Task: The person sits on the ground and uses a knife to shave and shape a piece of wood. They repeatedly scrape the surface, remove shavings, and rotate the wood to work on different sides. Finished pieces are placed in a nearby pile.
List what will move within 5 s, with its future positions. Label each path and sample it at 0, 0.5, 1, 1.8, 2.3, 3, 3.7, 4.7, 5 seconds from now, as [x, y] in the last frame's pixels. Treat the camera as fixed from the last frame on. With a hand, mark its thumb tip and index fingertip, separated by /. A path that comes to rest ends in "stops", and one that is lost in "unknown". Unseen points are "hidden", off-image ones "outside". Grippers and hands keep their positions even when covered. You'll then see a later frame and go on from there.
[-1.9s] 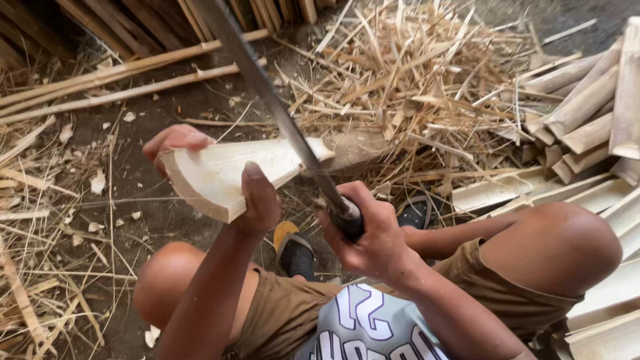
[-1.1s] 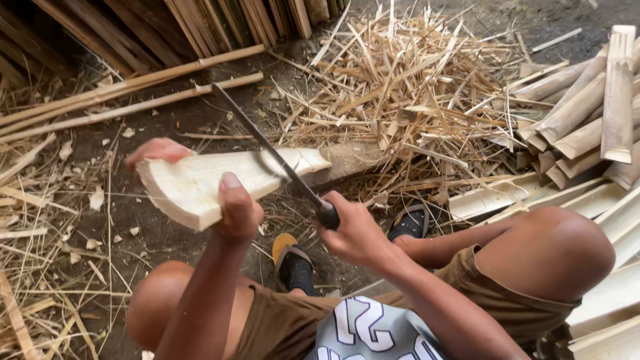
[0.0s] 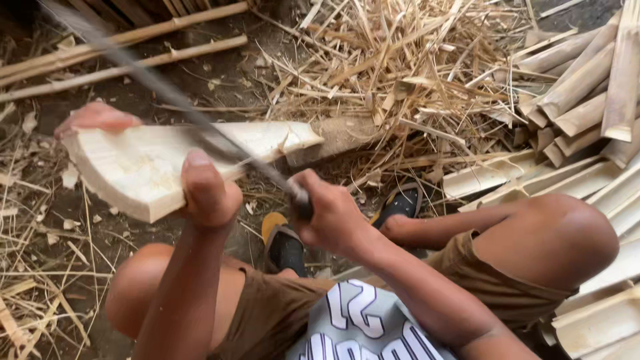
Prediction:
split bamboo slat: [185, 158] [192, 160] [173, 156] [177, 144] [272, 206] [293, 206] [256, 204] [226, 176] [226, 169]
machete with dark handle: [195, 118] [285, 144] [280, 143] [325, 152] [229, 156] [176, 169] [201, 151] [212, 136] [286, 145]
left hand: [204, 166]/[200, 163] [192, 165]/[184, 155] [189, 171]/[183, 164] [165, 149]/[120, 122] [266, 243]/[209, 228] [283, 262]/[231, 252] [246, 233]/[191, 219] [209, 203]/[150, 185] [203, 192]/[143, 174]
right hand: [302, 208]/[301, 186] [312, 204]/[311, 193] [310, 197]/[304, 180] [339, 187]/[344, 187] [317, 223]/[318, 198] [320, 234]/[317, 207] [308, 219]/[305, 191] [313, 194]/[310, 176] [322, 189]/[319, 175]

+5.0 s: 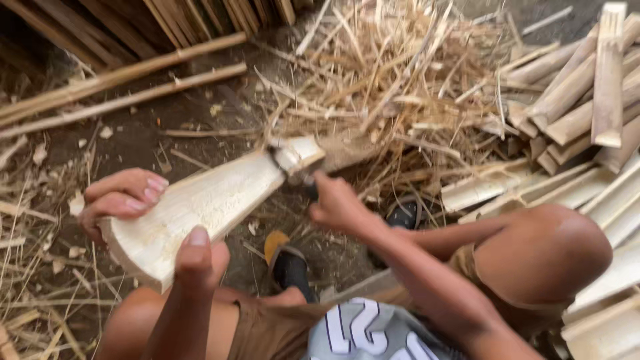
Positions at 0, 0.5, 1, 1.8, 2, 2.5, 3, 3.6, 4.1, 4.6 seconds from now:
split bamboo slat: [215, 200] [199, 182] [193, 175] [177, 183] [168, 174] [180, 157] [176, 155] [189, 170] [167, 166] [151, 156]
machete with dark handle: [282, 162] [284, 149] [290, 157] [244, 159] [314, 150] [295, 160] [328, 161] [237, 161] [267, 176] [315, 166]
left hand: [192, 225]/[132, 211] [183, 193]/[128, 174] [158, 174]/[98, 143] [143, 185]/[76, 144] [117, 191]/[55, 153] [105, 183]/[63, 139] [92, 156]/[51, 122] [148, 157]/[45, 146] [119, 148]/[23, 122] [88, 145]/[1, 121]
right hand: [319, 205]/[315, 191] [314, 196]/[317, 186] [312, 198]/[310, 189] [308, 198]/[310, 187] [333, 180]/[338, 179] [319, 196]/[319, 175] [337, 200]/[340, 186] [300, 228]/[309, 231] [304, 213]/[308, 216] [329, 186]/[334, 195]

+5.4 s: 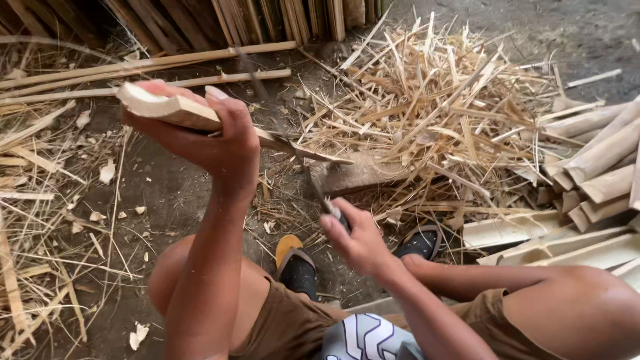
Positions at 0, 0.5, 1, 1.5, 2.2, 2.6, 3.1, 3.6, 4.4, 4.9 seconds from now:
split bamboo slat: [215, 122] [237, 116] [227, 108] [245, 143] [258, 158] [238, 151] [240, 153] [231, 156] [235, 152] [240, 153]
machete with dark handle: [295, 152] [309, 148] [352, 170] [350, 165] [350, 149] [347, 170] [340, 169] [360, 179] [367, 181] [340, 167]
left hand: [218, 99]/[127, 111] [188, 78]/[97, 91] [191, 75]/[113, 55] [202, 142]/[234, 119] [212, 157]/[244, 147] [173, 142]/[207, 140] [165, 157]/[196, 140] [145, 154]/[178, 144] [161, 147]/[194, 134] [176, 153]/[209, 137]
right hand: [330, 211]/[332, 216] [340, 202]/[344, 203] [365, 204]/[369, 215] [362, 202]/[364, 216] [362, 196]/[364, 215] [364, 190]/[362, 197] [355, 196]/[358, 215] [362, 196]/[364, 207] [370, 198]/[370, 211] [344, 201]/[347, 207]

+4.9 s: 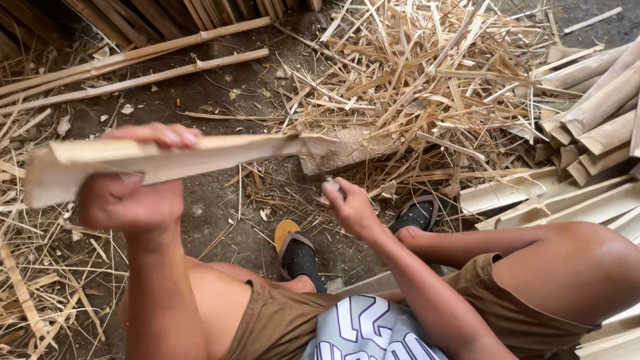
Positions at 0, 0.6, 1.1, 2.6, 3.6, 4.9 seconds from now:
split bamboo slat: [190, 158] [184, 146] [154, 145] [152, 144] [194, 73] [192, 97]
machete with dark handle: [312, 155] [325, 150] [326, 142] [340, 151] [394, 144] [333, 119]
left hand: [119, 168]/[150, 146] [95, 155]/[126, 129] [82, 143]/[112, 120] [81, 139]/[61, 105] [231, 70]/[236, 63] [246, 88]/[240, 83]
right hand: [320, 189]/[326, 195] [332, 171]/[341, 184] [346, 168]/[352, 180] [346, 185]/[351, 191] [377, 186]/[388, 181] [341, 165]/[348, 160]

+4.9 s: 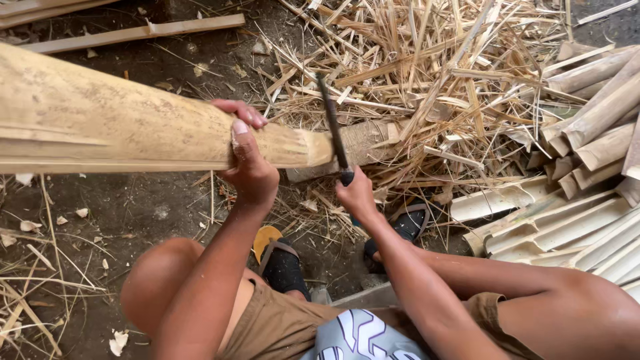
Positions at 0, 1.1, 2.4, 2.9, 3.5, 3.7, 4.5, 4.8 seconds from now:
split bamboo slat: [180, 132] [184, 132] [189, 129] [241, 194] [263, 76] [180, 71] [172, 199] [194, 240]
machete with dark handle: [333, 128] [464, 78] [346, 142] [353, 153] [348, 157] [352, 162] [332, 159] [335, 166]
left hand: [249, 120]/[241, 113] [253, 118]/[246, 113] [216, 127]/[211, 128] [280, 183]/[251, 155] [256, 95]/[259, 97] [207, 63]/[206, 52] outside [119, 203]/outside
right hand: [339, 179]/[346, 174] [384, 156]/[392, 152] [348, 191]/[356, 187] [351, 198]/[360, 195] [346, 205]/[354, 203] [344, 204]/[352, 204] [346, 219]/[360, 204] [339, 219]/[355, 212]

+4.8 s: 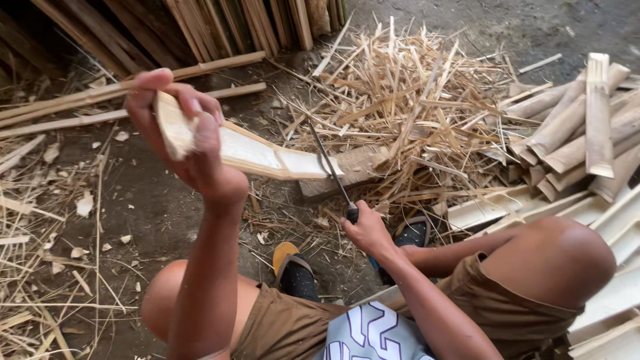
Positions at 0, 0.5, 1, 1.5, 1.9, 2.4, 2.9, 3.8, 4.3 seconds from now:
split bamboo slat: [240, 150] [276, 161] [257, 154] [245, 155] [243, 142] [249, 140] [242, 125] [255, 146] [250, 139]
machete with dark handle: [332, 170] [322, 160] [306, 179] [291, 185] [313, 158] [322, 176] [336, 170] [248, 142] [254, 142]
left hand: [207, 118]/[165, 80] [241, 151]/[165, 101] [222, 147]/[151, 94] [210, 146]/[151, 92] [208, 142]/[165, 92] [199, 126]/[188, 124] [193, 115]/[177, 68] [208, 159]/[187, 113] [201, 154]/[184, 111]
right hand: [339, 213]/[353, 208] [338, 221]/[350, 219] [330, 224]/[336, 220] [319, 220]/[325, 206] [329, 202]/[335, 205] [342, 207]/[343, 195] [350, 203]/[357, 196] [317, 216]/[321, 199] [322, 209]/[324, 193]

